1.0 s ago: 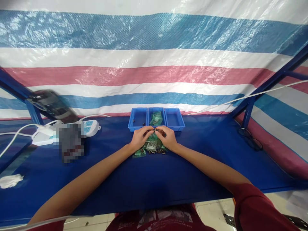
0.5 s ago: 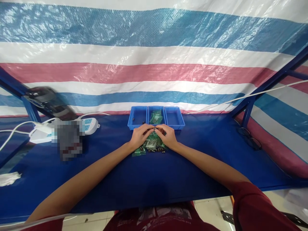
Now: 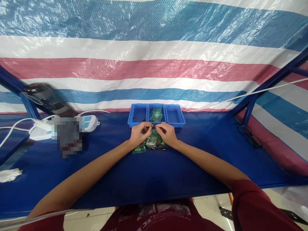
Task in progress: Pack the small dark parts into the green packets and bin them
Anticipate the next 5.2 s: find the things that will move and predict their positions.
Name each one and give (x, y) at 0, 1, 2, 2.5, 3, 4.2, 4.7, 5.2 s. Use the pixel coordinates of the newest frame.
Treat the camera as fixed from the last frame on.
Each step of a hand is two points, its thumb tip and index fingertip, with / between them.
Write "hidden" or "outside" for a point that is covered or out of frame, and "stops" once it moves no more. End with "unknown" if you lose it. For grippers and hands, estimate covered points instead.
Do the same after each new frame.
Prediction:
small dark part: (154, 126) (154, 127) (155, 127) (152, 124) (153, 127) (155, 126) (144, 102) hidden
left hand: (151, 128)/(151, 127) (153, 129)/(153, 124) (154, 130)/(155, 126) (149, 127)/(153, 124) (150, 128)/(152, 125) (153, 129)/(155, 127) (143, 104)/(143, 104) (142, 114)/(143, 114)

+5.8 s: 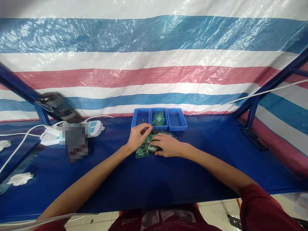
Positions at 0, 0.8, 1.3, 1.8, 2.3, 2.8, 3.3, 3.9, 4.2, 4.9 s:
green packet with white label: (153, 147) (156, 127) (156, 129) stops
left hand: (151, 127)/(152, 129) (156, 131)/(152, 138) (156, 132)/(155, 132) (158, 135)/(150, 138) (157, 135)/(150, 138) (155, 133)/(151, 138) stops
right hand: (155, 156)/(150, 146) (160, 129)/(159, 127) (161, 131)/(163, 136) stops

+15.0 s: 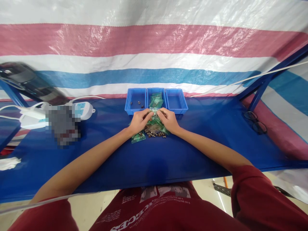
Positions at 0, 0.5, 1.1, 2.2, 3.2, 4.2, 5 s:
right hand: (158, 112)/(158, 116) (157, 113)/(160, 121) stops

